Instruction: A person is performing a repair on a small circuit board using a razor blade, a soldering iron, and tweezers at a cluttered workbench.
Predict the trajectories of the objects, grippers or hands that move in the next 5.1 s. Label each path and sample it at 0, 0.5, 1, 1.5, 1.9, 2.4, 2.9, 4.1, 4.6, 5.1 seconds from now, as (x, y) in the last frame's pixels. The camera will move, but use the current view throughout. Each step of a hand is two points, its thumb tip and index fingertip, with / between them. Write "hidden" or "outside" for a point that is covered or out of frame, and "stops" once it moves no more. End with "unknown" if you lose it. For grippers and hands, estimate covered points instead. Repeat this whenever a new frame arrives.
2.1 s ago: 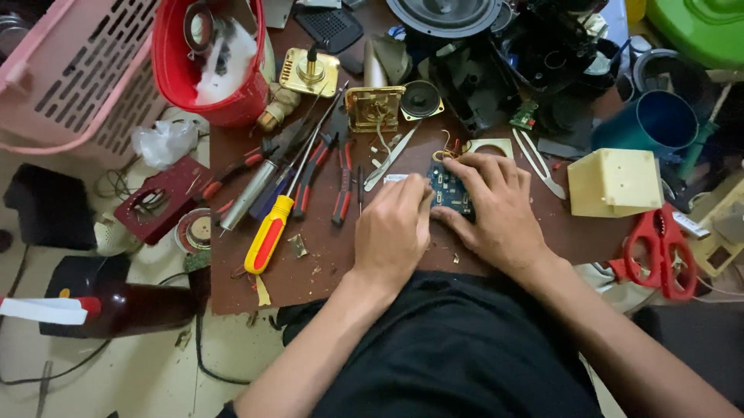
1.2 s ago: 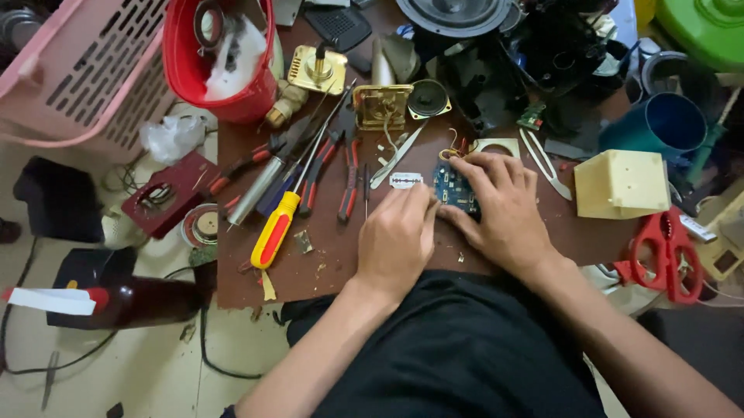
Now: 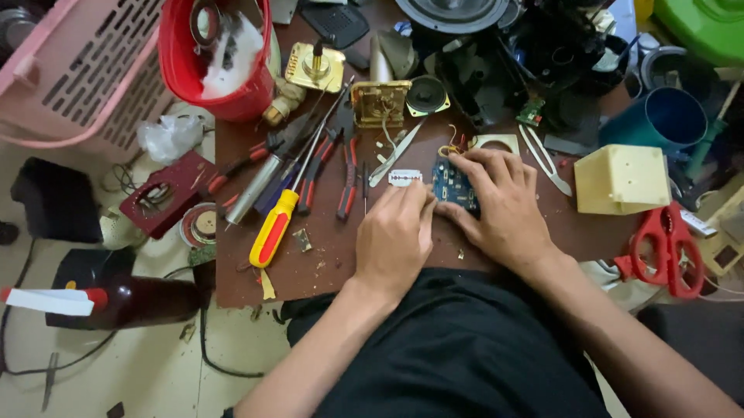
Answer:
left hand: (432, 200)/(429, 202) (435, 196)/(433, 200) (436, 195)/(432, 196) (439, 191)/(435, 195) (435, 192)/(432, 195) (434, 195)/(432, 198) (431, 196)/(429, 198) (433, 191)/(431, 193) (434, 185)/(432, 186) (434, 191)/(432, 192)

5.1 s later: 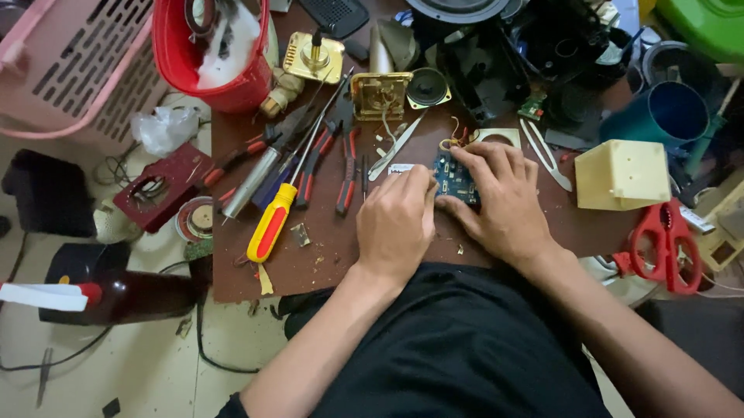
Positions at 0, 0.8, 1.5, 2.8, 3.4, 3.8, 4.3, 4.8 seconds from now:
left hand: (434, 186)/(432, 187) (435, 189)/(431, 188) (437, 187)/(431, 184) (436, 183)/(433, 186) (436, 178)/(430, 177) (437, 167)/(426, 166) (402, 116)/(392, 111) (371, 144)/(374, 133)
right hand: (441, 200)/(453, 149) (441, 200)/(452, 148) (440, 200)/(452, 149) (441, 200)/(452, 148) (440, 201)/(452, 148) (440, 203)/(454, 149) (448, 199)/(459, 143) (502, 174)/(492, 159)

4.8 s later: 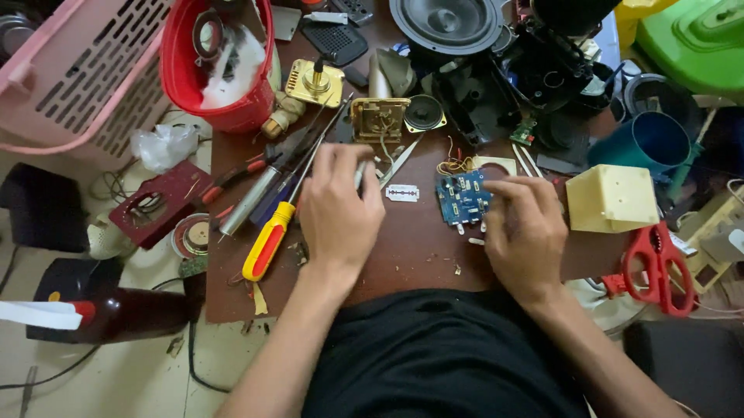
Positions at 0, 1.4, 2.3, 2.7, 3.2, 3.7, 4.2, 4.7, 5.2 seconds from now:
silver metal tweezers: (527, 163) (526, 188) (544, 201) (528, 190) (440, 211) (396, 211) (425, 210) stops
thin white stick: (359, 175) (408, 208) hidden hidden hidden (426, 180) stops
left hand: (370, 167)/(372, 156) (400, 216)/(402, 211) (402, 218)/(405, 211) (400, 218)/(403, 213) (451, 216)/(444, 192) (423, 209)/(421, 201) (440, 201)/(449, 197) (441, 205)/(444, 205) (440, 206)/(444, 204)
right hand: (495, 198)/(485, 183) (522, 211)/(539, 203) (514, 214)/(543, 218) (519, 203)/(537, 201) (466, 216)/(453, 202) (445, 233)/(468, 160) (442, 225)/(454, 169) stops

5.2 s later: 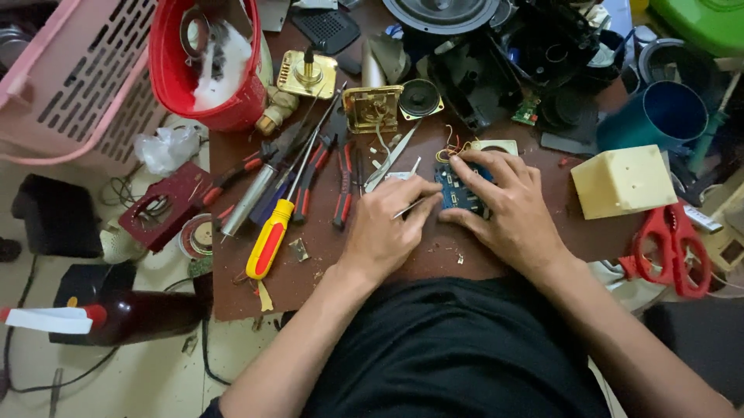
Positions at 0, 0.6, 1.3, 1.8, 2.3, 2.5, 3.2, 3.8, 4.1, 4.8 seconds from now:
silver metal tweezers: (410, 207) (411, 205) (412, 212) (415, 212) (424, 227) (434, 248) (432, 253) (435, 255) (438, 253) (439, 249)
left hand: (438, 196)/(442, 195) (438, 193)/(442, 193) (438, 197)/(445, 194) (438, 196)/(448, 193) (441, 209)/(450, 204) (442, 221)/(456, 211) stops

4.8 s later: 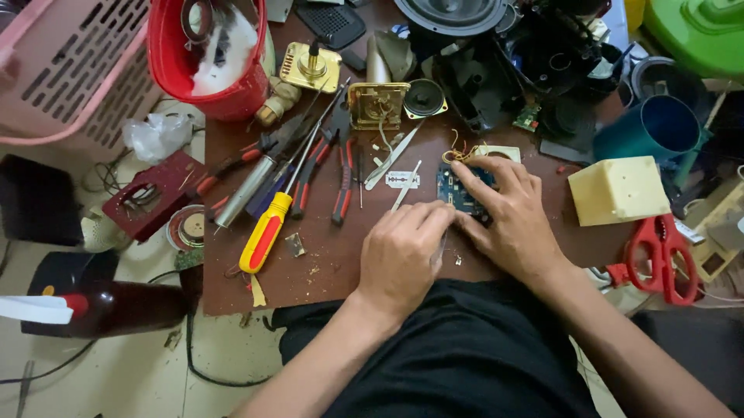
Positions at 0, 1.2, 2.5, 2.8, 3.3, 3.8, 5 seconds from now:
silver metal tweezers: (439, 248) (437, 243) (440, 234) (439, 237) (441, 236) (441, 240) (438, 233)

